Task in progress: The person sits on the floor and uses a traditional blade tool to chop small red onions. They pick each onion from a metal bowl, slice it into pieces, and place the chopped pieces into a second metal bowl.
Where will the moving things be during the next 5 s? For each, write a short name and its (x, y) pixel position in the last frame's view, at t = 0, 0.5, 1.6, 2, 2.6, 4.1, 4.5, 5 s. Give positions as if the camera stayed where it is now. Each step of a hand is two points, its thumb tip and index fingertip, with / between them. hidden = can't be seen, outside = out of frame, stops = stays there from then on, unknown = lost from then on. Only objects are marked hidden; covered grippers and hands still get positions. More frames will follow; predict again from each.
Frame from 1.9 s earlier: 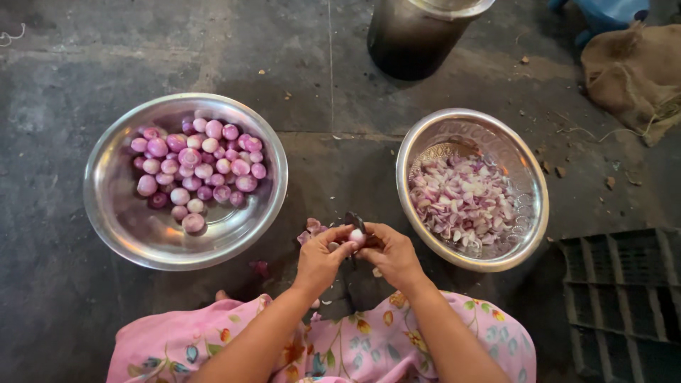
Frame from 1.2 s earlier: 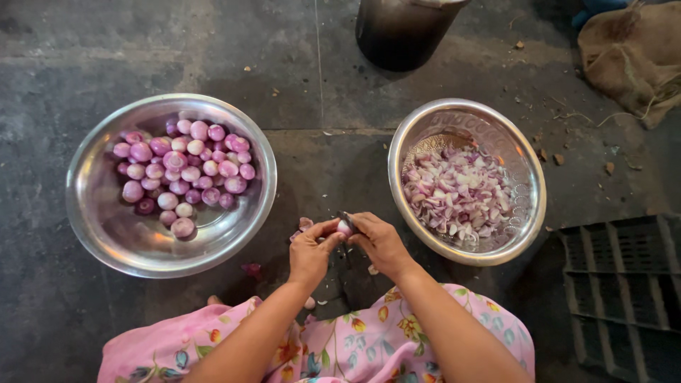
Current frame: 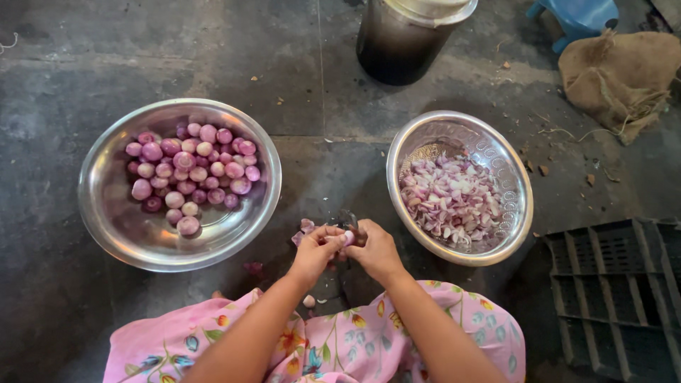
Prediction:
left hand: (345, 238)/(344, 238) (343, 236)/(342, 228) (331, 237)/(335, 239) (337, 228)/(340, 225) (338, 234)/(338, 229) (334, 231)/(335, 234) (343, 236)/(344, 230) (340, 235)/(342, 232)

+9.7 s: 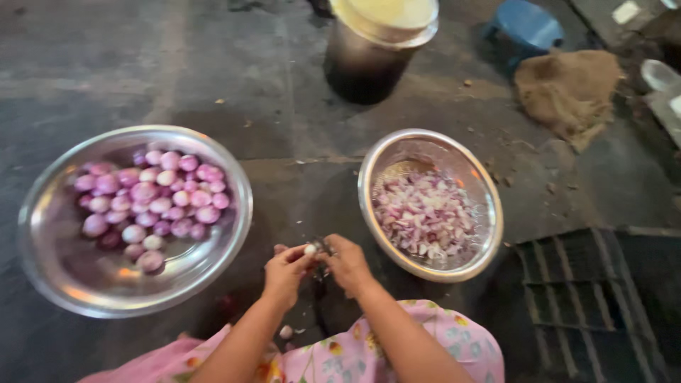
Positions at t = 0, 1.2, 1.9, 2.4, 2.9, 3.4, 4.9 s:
small peeled red onion: (311, 250) (324, 250) (318, 252) (326, 247) (317, 251) (317, 251) hidden
right hand: (319, 256)/(323, 250) (326, 259)/(321, 252) (322, 255)/(323, 245) (326, 255)/(323, 250) (322, 253)/(320, 246) (323, 254)/(325, 239) (348, 254)/(347, 239)

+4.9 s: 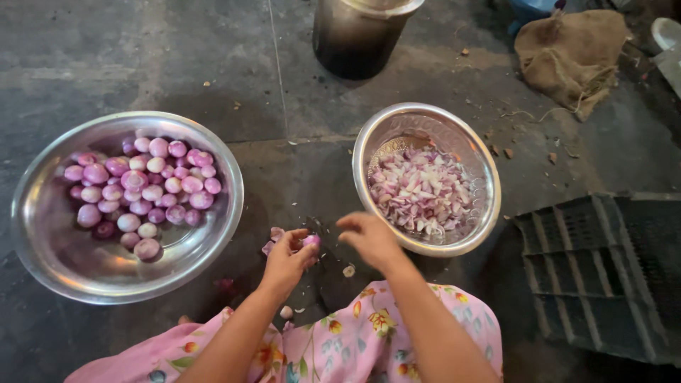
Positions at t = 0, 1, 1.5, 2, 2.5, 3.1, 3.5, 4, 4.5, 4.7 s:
right hand: (346, 233)/(345, 219) (324, 246)/(319, 232) (319, 240)/(314, 224) (321, 245)/(321, 225) (324, 237)/(318, 229) (316, 239)/(318, 232) (321, 238)/(321, 231) stops

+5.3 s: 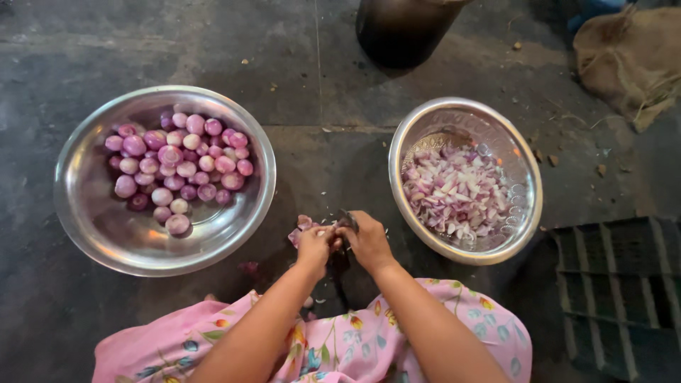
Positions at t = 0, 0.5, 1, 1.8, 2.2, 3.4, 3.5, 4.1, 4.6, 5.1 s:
left hand: (337, 220)/(339, 223) (339, 225)/(338, 218) (335, 224)/(337, 224) (335, 227)/(337, 222) (337, 231)/(337, 225) (341, 239)/(340, 236) (343, 242)/(342, 236) (338, 229)/(346, 227) (341, 240)/(336, 226) (339, 230)/(336, 214)
right hand: (341, 228)/(344, 219) (347, 227)/(345, 220) (343, 229)/(346, 216) (348, 223)/(343, 221) (345, 229)/(344, 225) (347, 229)/(346, 230) (349, 229)/(351, 231) (342, 250)/(345, 236) (351, 237)/(349, 229) (349, 230)/(348, 222)

